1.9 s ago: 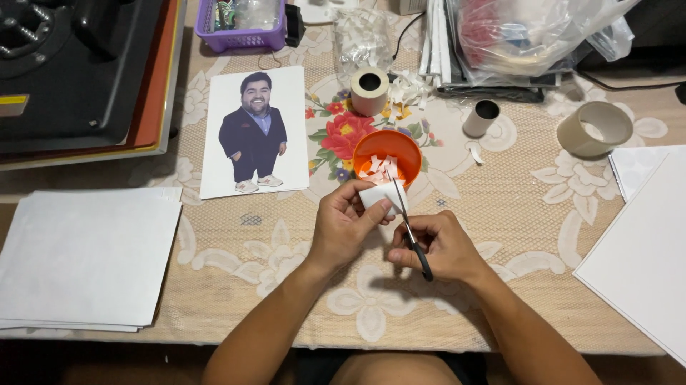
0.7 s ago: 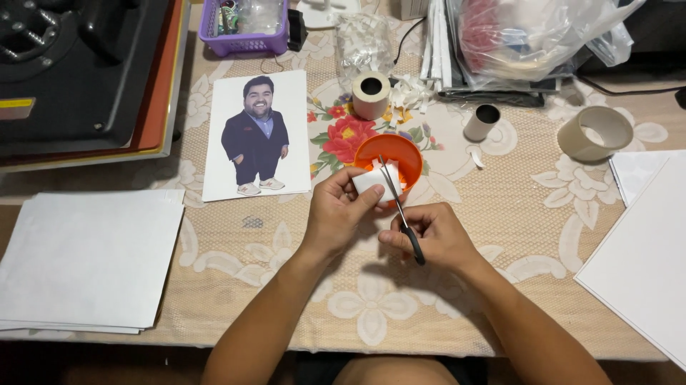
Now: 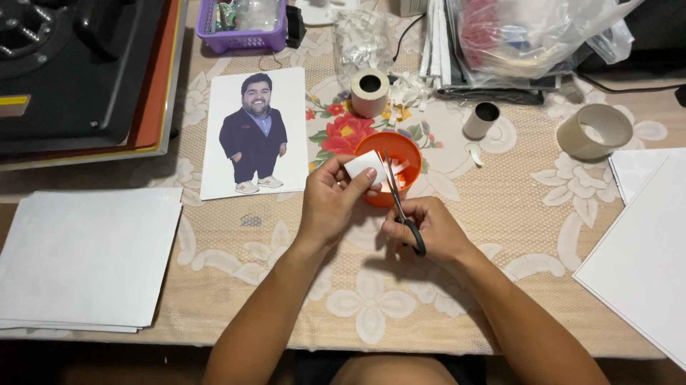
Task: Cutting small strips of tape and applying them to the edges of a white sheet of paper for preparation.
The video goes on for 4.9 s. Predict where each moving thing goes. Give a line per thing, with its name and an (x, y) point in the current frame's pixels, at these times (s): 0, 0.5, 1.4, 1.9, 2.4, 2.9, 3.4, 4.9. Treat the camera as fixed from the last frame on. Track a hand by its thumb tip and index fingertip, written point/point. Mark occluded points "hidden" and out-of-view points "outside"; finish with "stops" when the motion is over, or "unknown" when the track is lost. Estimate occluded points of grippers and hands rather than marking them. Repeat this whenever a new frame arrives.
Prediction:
folded piece of white tape: (366, 169) (373, 177) (376, 177) (373, 176) (367, 170) (374, 175) (374, 178) (379, 175)
left hand: (373, 172)/(367, 162) (384, 181)/(379, 172) (385, 183)/(380, 173) (383, 181)/(377, 171) (378, 176)/(368, 167) (385, 186)/(377, 175) (380, 181)/(378, 173) (378, 183)/(378, 175)

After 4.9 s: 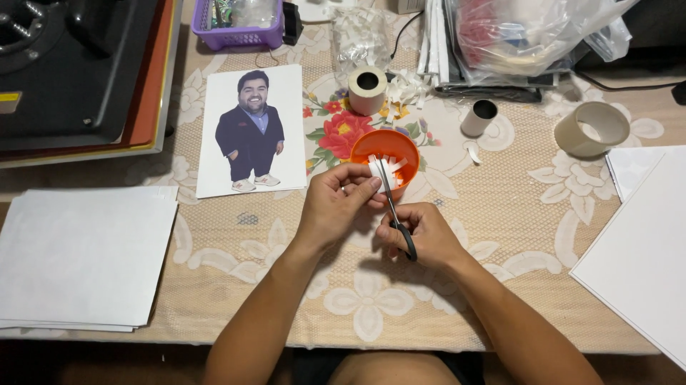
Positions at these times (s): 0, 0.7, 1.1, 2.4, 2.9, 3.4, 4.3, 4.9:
black-handled scissors: (394, 217) (394, 218) (393, 218) (495, 196) (490, 153) (485, 163) (494, 205) (518, 203)
orange plastic cup: (385, 161) (385, 161) (385, 161) (386, 164) (387, 163) (415, 186) (415, 192) (415, 192)
small white tape strip: (474, 155) (474, 155) (474, 155) (474, 155) (452, 166) (431, 176) (437, 227) (424, 232)
left hand: (376, 182)/(377, 174) (379, 183)/(377, 177) (378, 182)/(376, 177) (392, 198)/(369, 156) (389, 201)/(369, 153) (405, 229)/(396, 180) (438, 237)/(439, 210) (424, 235)/(420, 224)
right hand: (370, 233)/(380, 239) (370, 232)/(382, 238) (371, 233)/(384, 238) (464, 206)/(483, 186) (478, 165)/(497, 154) (445, 184)/(468, 162) (449, 236)/(470, 204) (469, 224)/(490, 195)

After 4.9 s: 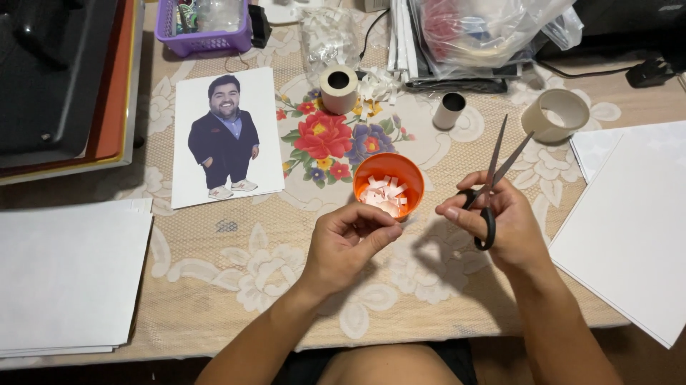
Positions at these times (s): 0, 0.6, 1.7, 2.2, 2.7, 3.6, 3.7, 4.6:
black-handled scissors: (488, 190) (516, 181) (500, 176) (505, 195) (555, 174) hidden hidden (566, 177)
orange plastic cup: (388, 187) (388, 187) (388, 187) (391, 179) (482, 151) (517, 158) (524, 156) (539, 150)
small white tape strip: (398, 225) (403, 224) (377, 215) hidden hidden hidden hidden (485, 196)
left hand: (398, 228)/(394, 217) (390, 234)/(393, 232) (361, 221)/(368, 218) (368, 212)/(376, 212) (439, 177)/(462, 170) (434, 164)/(439, 158) (435, 173)/(441, 170) (336, 169)/(335, 159)
right hand: (443, 214)/(461, 185) (482, 193)/(522, 202) (479, 200)/(509, 175) (498, 221)/(521, 200) (556, 193)/(565, 180) (519, 188)/(530, 175) (527, 185)/(538, 174) (482, 225)/(485, 225)

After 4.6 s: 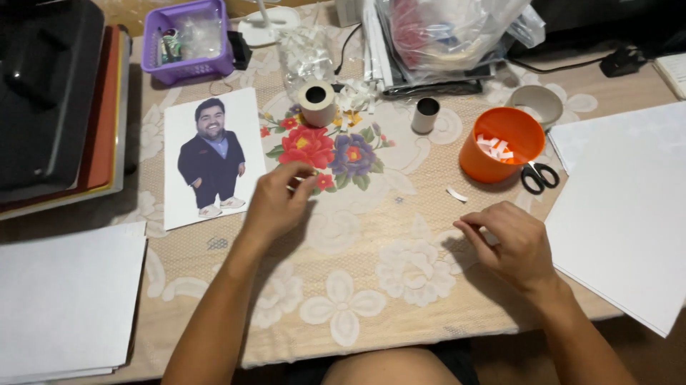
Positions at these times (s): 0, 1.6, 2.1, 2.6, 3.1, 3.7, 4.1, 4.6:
glossy white blank sheet: (626, 227) (624, 231) (538, 248) (416, 273) (361, 221) (357, 216) (348, 231) (338, 228)
printed caricature sheet: (214, 156) (211, 164) (210, 170) stops
left hand: (316, 179)/(314, 170) (210, 222)/(207, 214) (361, 289)/(373, 266) (329, 255)/(331, 222) (287, 227)/(284, 200) (296, 223)/(287, 196) (271, 226)/(249, 203) (265, 226)/(245, 217)
right hand: (458, 223)/(461, 224) (631, 323)/(653, 314) unknown

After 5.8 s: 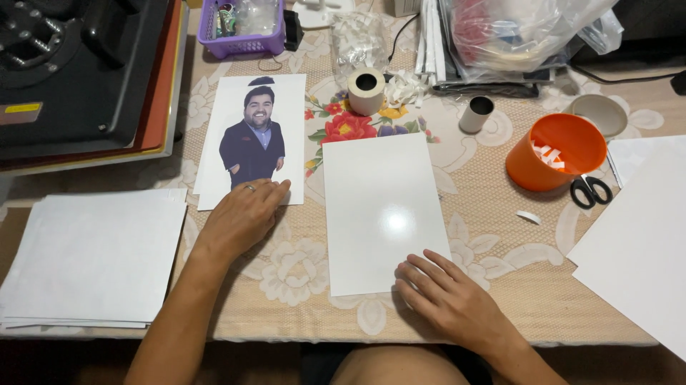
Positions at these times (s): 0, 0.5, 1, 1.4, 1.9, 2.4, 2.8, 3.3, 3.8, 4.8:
glossy white blank sheet: (386, 212) (386, 212) (386, 212) (386, 212) (386, 212) (386, 212) (386, 210) (385, 207) (385, 204) (408, 231)
printed caricature sheet: (253, 145) (251, 139) (276, 201) (375, 226) (382, 220) (380, 215) (390, 211) (386, 211) (385, 204) (408, 231)
left hand: (261, 203)/(285, 184) (257, 184)/(270, 166) (208, 221)/(161, 219) (317, 284)/(286, 265) (338, 252)/(318, 230) (343, 168)/(321, 144) (333, 134)/(335, 140) (345, 126)/(324, 135) (333, 136)/(334, 119) (341, 152)/(344, 145)
right hand: (410, 294)/(401, 285) (420, 299)/(410, 283) (390, 299)/(385, 256) (415, 247)/(426, 214) (426, 237)/(431, 201) (411, 304)/(419, 250) (405, 302)/(419, 257) (405, 299)/(419, 258) (429, 233)/(451, 187) (443, 153)/(447, 133)

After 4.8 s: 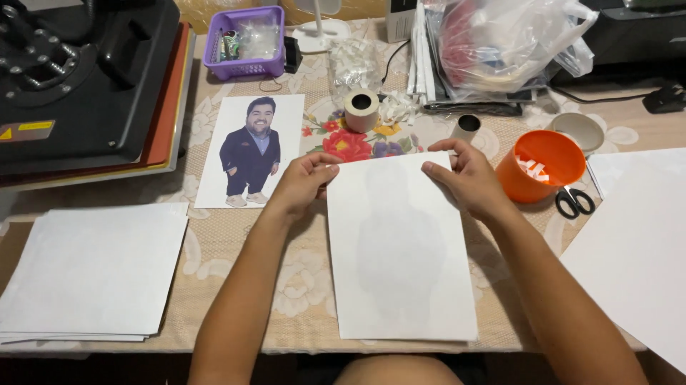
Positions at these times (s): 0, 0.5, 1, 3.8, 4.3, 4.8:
small white tape strip: (517, 228) (517, 228) (517, 228) (517, 228) (514, 225) (492, 203)
left hand: (335, 169)/(338, 162) (344, 175)/(346, 168) (343, 176)/(344, 167) (343, 176)/(347, 174) (341, 175)/(344, 173) (340, 174)/(344, 169)
right hand: (431, 169)/(435, 152) (429, 179)/(439, 162) (433, 181)/(441, 165) outside (517, 225)/(518, 217) (497, 215)/(498, 202)

